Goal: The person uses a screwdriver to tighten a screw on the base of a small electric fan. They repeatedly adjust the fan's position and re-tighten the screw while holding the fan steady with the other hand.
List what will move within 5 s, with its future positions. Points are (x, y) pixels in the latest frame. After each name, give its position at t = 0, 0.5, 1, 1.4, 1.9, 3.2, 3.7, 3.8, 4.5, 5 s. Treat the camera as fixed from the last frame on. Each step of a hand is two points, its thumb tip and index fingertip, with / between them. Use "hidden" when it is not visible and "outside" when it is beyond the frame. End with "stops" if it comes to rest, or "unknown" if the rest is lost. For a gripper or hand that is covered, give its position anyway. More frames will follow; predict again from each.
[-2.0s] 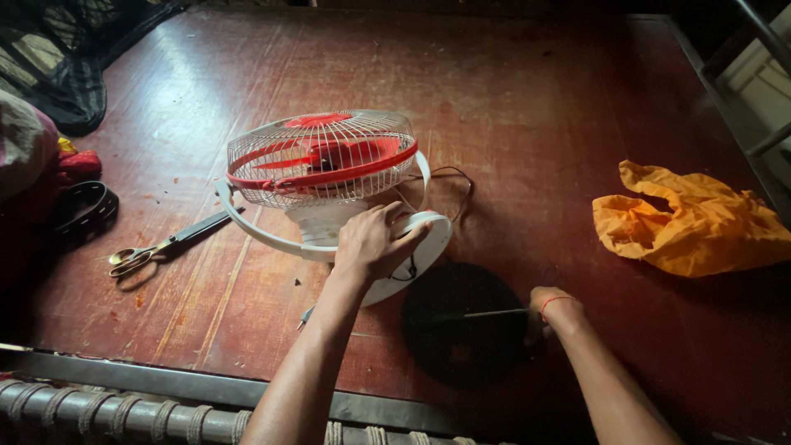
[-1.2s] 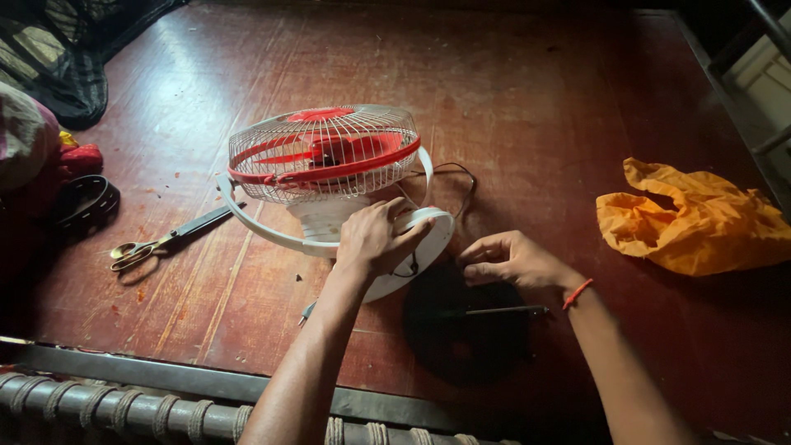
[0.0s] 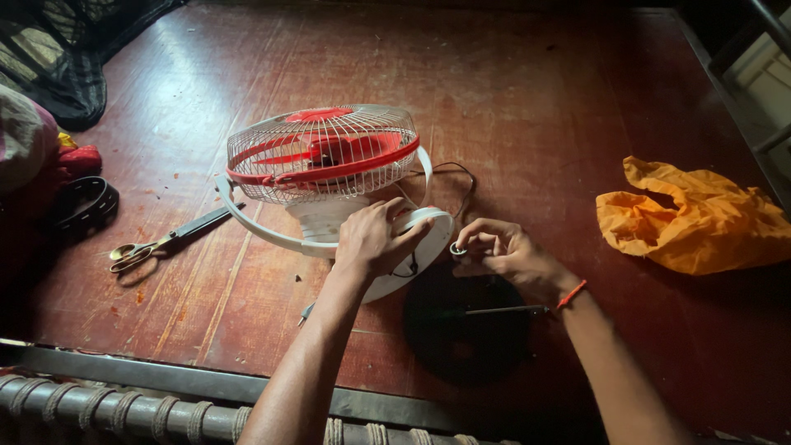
small round rubber foot: (457, 248) (459, 246) (463, 238) (466, 234) (472, 232) hidden hidden hidden hidden hidden
right hand: (481, 266)/(463, 244) (468, 247)/(460, 242) (469, 241)/(458, 230) (469, 235)/(459, 227) (477, 233)/(470, 224) (483, 291)/(476, 279) (554, 292)/(540, 296) (552, 300)/(541, 304) (517, 290)/(514, 290) (490, 270)/(474, 257)

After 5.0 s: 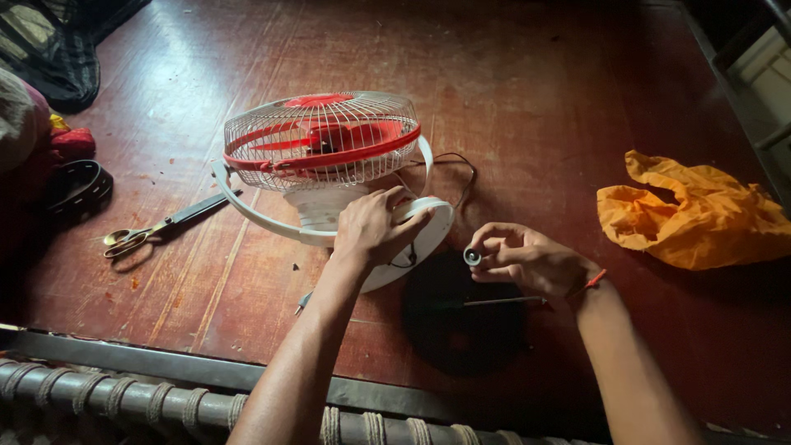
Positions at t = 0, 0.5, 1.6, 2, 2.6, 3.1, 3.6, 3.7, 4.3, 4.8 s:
small round rubber foot: (472, 256) (476, 245) (485, 234) hidden hidden hidden hidden hidden hidden hidden
right hand: (492, 260)/(476, 247) (488, 247)/(471, 233) (493, 237)/(483, 232) (486, 270)/(471, 263) (546, 266)/(531, 261) (546, 299)/(553, 286) (511, 284)/(508, 282) (501, 282)/(497, 276) (466, 293)/(465, 291) (463, 270)/(452, 262)

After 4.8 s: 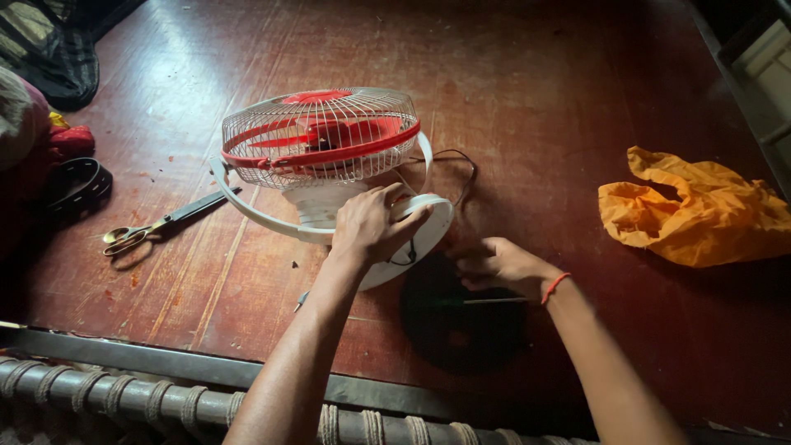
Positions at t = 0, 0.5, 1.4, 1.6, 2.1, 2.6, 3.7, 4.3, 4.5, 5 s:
small round rubber foot: hidden (448, 254) (453, 241) (453, 239) (460, 232) (481, 230) (488, 238) (489, 238) hidden hidden
right hand: (463, 268)/(451, 260) (466, 256)/(449, 246) (459, 241)/(448, 234) (458, 237)/(450, 234) (462, 233)/(455, 231) (481, 232)/(476, 225) (490, 238)/(485, 232) (491, 240)/(486, 237) (491, 248)/(487, 242) (494, 277)/(492, 275)

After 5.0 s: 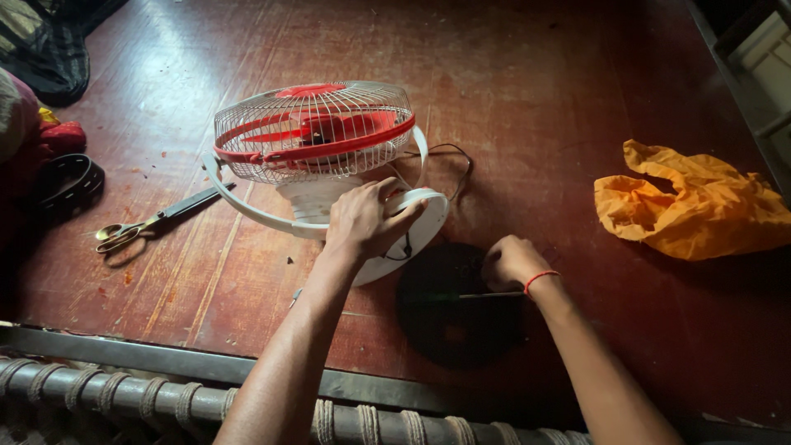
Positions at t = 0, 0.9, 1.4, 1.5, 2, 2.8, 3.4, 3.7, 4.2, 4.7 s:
small round rubber foot: hidden hidden hidden hidden (461, 233) (462, 228) (486, 224) hidden hidden hidden
right hand: (492, 270)/(491, 268) (528, 317)/(531, 310) (491, 299)/(483, 294) (473, 280)/(457, 276) (470, 242)/(461, 230) (468, 226)/(468, 214) (489, 223)/(484, 219) (489, 244)/(480, 235) (492, 278)/(478, 266) (534, 277)/(520, 277)

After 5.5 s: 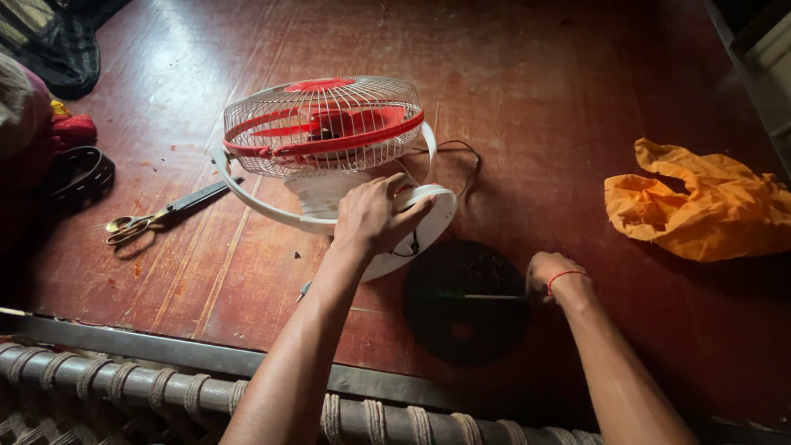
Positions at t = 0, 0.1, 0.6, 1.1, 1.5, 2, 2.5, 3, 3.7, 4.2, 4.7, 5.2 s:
green-handled screwdriver: (475, 297) (475, 297) (475, 297) (475, 297) (475, 297) (475, 297) (475, 297) (475, 297) (444, 292) stops
left hand: (433, 202)/(410, 191) (433, 202)/(410, 192) (432, 202)/(410, 189) (435, 202)/(412, 188) (435, 203)/(412, 190) (438, 200)/(411, 159) (436, 201)/(409, 173) (433, 200)/(407, 185) stops
right hand: (537, 297)/(535, 293) (535, 296)/(533, 292) (478, 282)/(485, 271) (454, 263)/(443, 228) (448, 241)/(449, 207) (444, 228)/(443, 192) (445, 220)/(442, 195) (444, 224)/(441, 199) (453, 300)/(446, 282) stops

